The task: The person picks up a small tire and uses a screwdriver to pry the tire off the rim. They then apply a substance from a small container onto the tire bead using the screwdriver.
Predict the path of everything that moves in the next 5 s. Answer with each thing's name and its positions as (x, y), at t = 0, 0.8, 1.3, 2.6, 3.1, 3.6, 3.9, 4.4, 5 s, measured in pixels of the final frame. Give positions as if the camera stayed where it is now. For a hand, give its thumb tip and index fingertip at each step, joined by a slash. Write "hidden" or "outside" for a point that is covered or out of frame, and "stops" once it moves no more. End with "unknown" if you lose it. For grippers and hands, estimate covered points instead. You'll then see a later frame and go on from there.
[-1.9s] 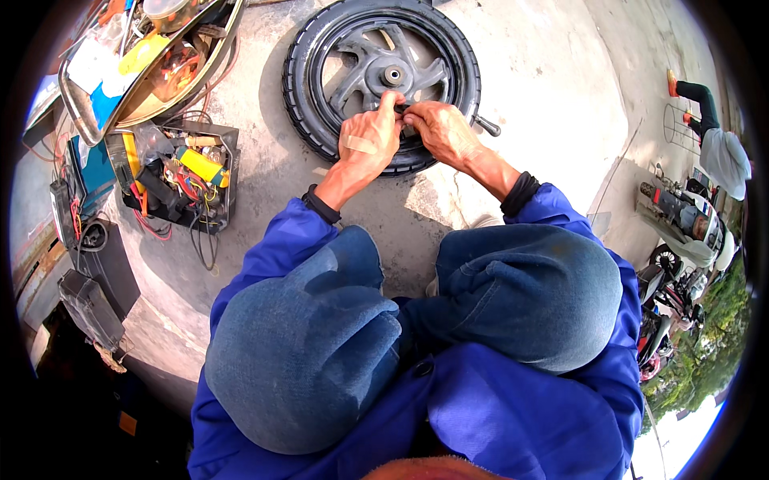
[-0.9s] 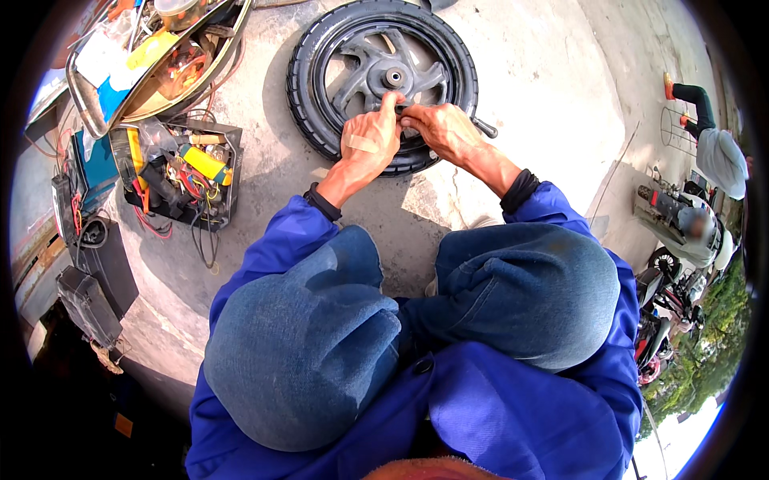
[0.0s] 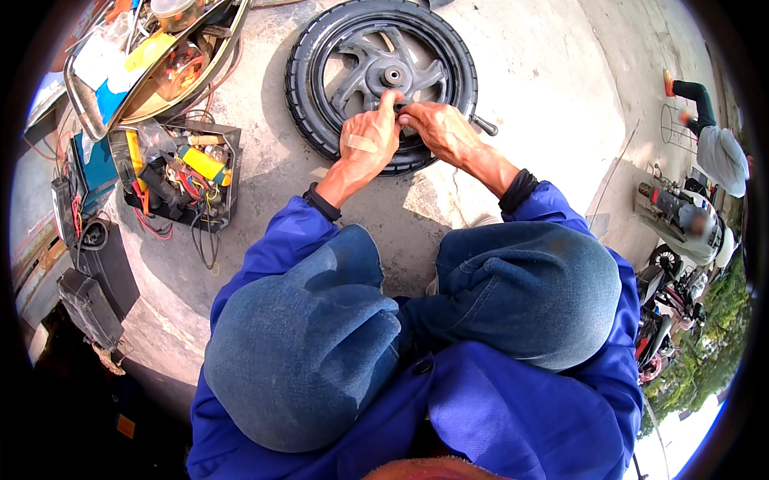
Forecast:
right hand: (408, 122)/(405, 114) (407, 123)/(406, 113) (410, 124)/(410, 118) (412, 121)/(409, 113) (422, 104)/(424, 100) (579, 78)/(570, 75) (534, 77)/(523, 77) (426, 118)/(430, 117) (414, 125)/(420, 120)

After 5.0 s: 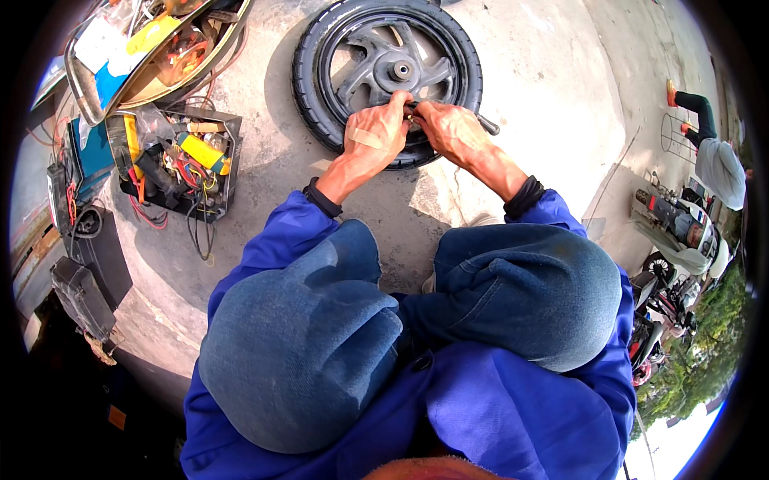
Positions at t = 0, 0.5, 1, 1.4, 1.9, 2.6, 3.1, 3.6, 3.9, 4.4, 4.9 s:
right hand: (418, 121)/(424, 116) (421, 105)/(416, 113) (420, 120)/(425, 117) (417, 122)/(424, 116) (423, 126)/(419, 98) (431, 119)/(426, 107) (426, 118)/(430, 114) (418, 114)/(420, 109) (419, 117)/(418, 113) (420, 121)/(423, 115) (412, 112)/(417, 103)

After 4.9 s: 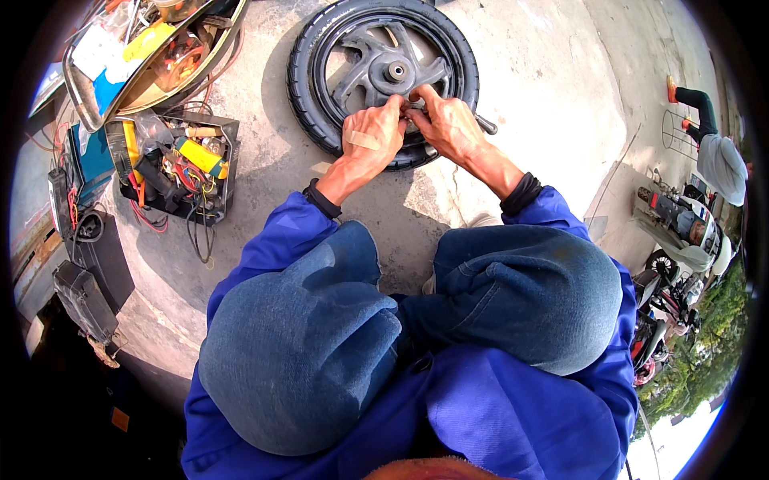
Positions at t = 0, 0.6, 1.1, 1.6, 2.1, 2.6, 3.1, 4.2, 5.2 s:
right hand: (410, 113)/(414, 104) (414, 116)/(414, 108) (415, 117)/(419, 111) (419, 120)/(429, 115) (414, 120)/(431, 115) (421, 118)/(434, 118) (419, 116)/(424, 112) (417, 124)/(407, 112) (420, 127)/(409, 111)

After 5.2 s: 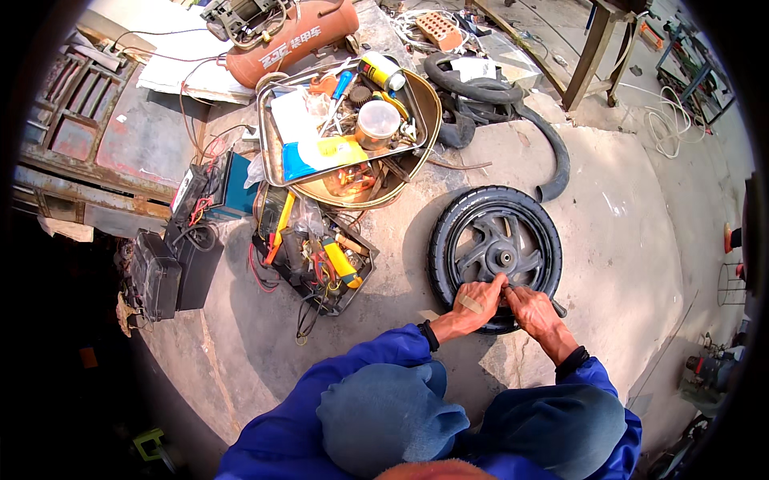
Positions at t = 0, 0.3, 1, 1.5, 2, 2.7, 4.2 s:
left hand: (499, 293)/(500, 281) (501, 293)/(504, 281) (508, 298)/(507, 288) (438, 156)/(432, 156) (445, 153)/(436, 156) (460, 208)/(455, 187) (487, 318)/(491, 278)
right hand: (510, 302)/(505, 288) (515, 301)/(512, 293) (516, 299)/(520, 290) (513, 318)/(515, 312) (516, 330)/(517, 326) (528, 321)/(547, 303) (511, 302)/(511, 292)

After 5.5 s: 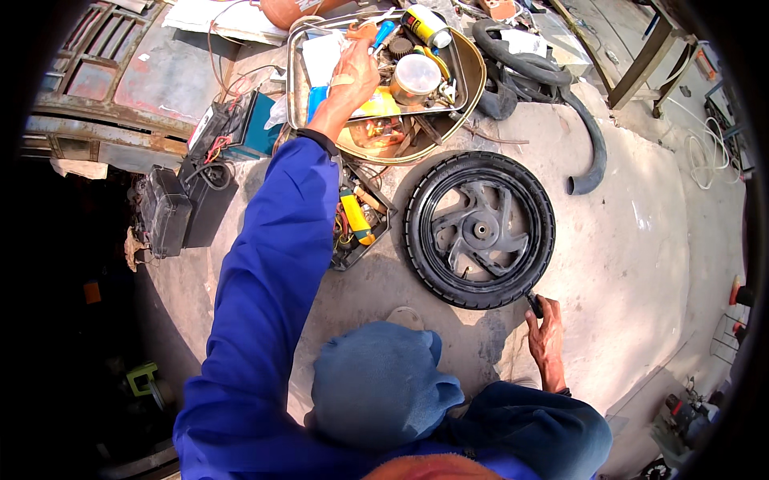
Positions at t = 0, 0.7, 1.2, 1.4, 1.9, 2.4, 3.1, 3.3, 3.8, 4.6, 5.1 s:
blue-handled screwdriver: (382, 36) (385, 30) (486, 163) (525, 287) (555, 307) (560, 333) (500, 328) (500, 331) (499, 323) (495, 317) (515, 310)
small yellow and white can: (427, 26) (427, 26) (427, 26) (427, 26) (429, 19) (418, 26) (481, 347) (478, 346) (484, 350) (488, 340) (503, 336)
left hand: (374, 60)/(372, 43) (378, 41)/(371, 37) (464, 166)/(469, 149) (507, 284)/(519, 270) (453, 64)/(461, 36) (422, 38)/(426, 4) (461, 357)/(480, 326) (452, 357)/(484, 325) (473, 351)/(483, 339) (483, 344)/(487, 341) (481, 355)/(484, 351)
right hand: (529, 314)/(539, 297) (536, 323)/(546, 305) (540, 299)/(562, 262) (516, 302)/(529, 266) (553, 311)/(555, 293) (536, 344)/(544, 330) (474, 361)/(487, 323) (467, 358)/(483, 324) (468, 348)/(487, 319) (468, 338)/(476, 319) (464, 353)/(466, 337)

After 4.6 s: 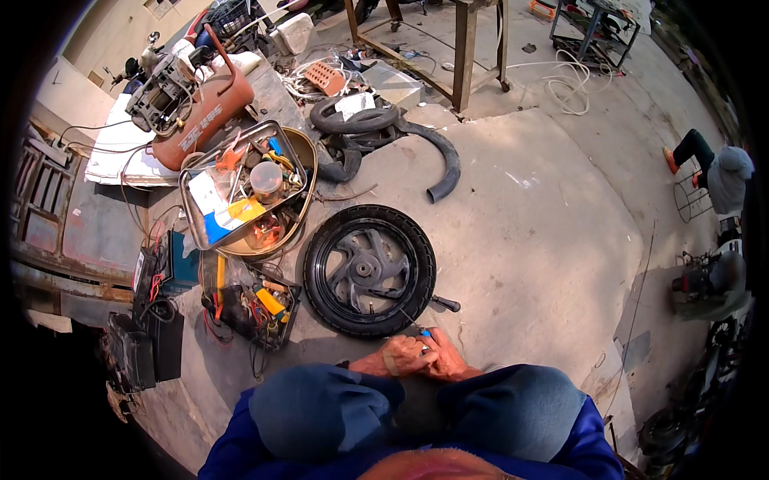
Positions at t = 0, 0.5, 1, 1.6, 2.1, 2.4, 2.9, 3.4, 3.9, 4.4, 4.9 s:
small wheel with black tire: (369, 270) (369, 270) (369, 270) (369, 270) (369, 270) (369, 270) (369, 270) (369, 270) (371, 271) (483, 234) (547, 325)
blue-handled screwdriver: (424, 332) (430, 316) (436, 296) (431, 325) (426, 335) (430, 335) (429, 336) (433, 334) (510, 342) (546, 421) (484, 461)
small yellow and white can: (425, 353) (429, 341) (432, 326) (429, 349) (426, 357) (425, 360) (423, 360) (422, 357) (422, 356) (422, 356) hidden
left hand: (426, 359)/(426, 354) (421, 366)/(419, 360) (432, 310)/(422, 308) (428, 362)/(419, 342) (422, 370)/(416, 352) (417, 371)/(431, 355) (420, 371)/(423, 356) (413, 355)/(405, 326) (409, 325)/(408, 278) (491, 274)/(499, 220) (554, 352)/(554, 308)
right hand: (417, 363)/(413, 344) (413, 374)/(407, 361) (415, 338)/(424, 306) (422, 362)/(423, 332) (422, 367)/(417, 341) (423, 368)/(419, 340) (424, 369)/(419, 341) (430, 370)/(423, 336) (492, 359)/(495, 337) (522, 423)/(537, 409) (471, 450)/(485, 447)

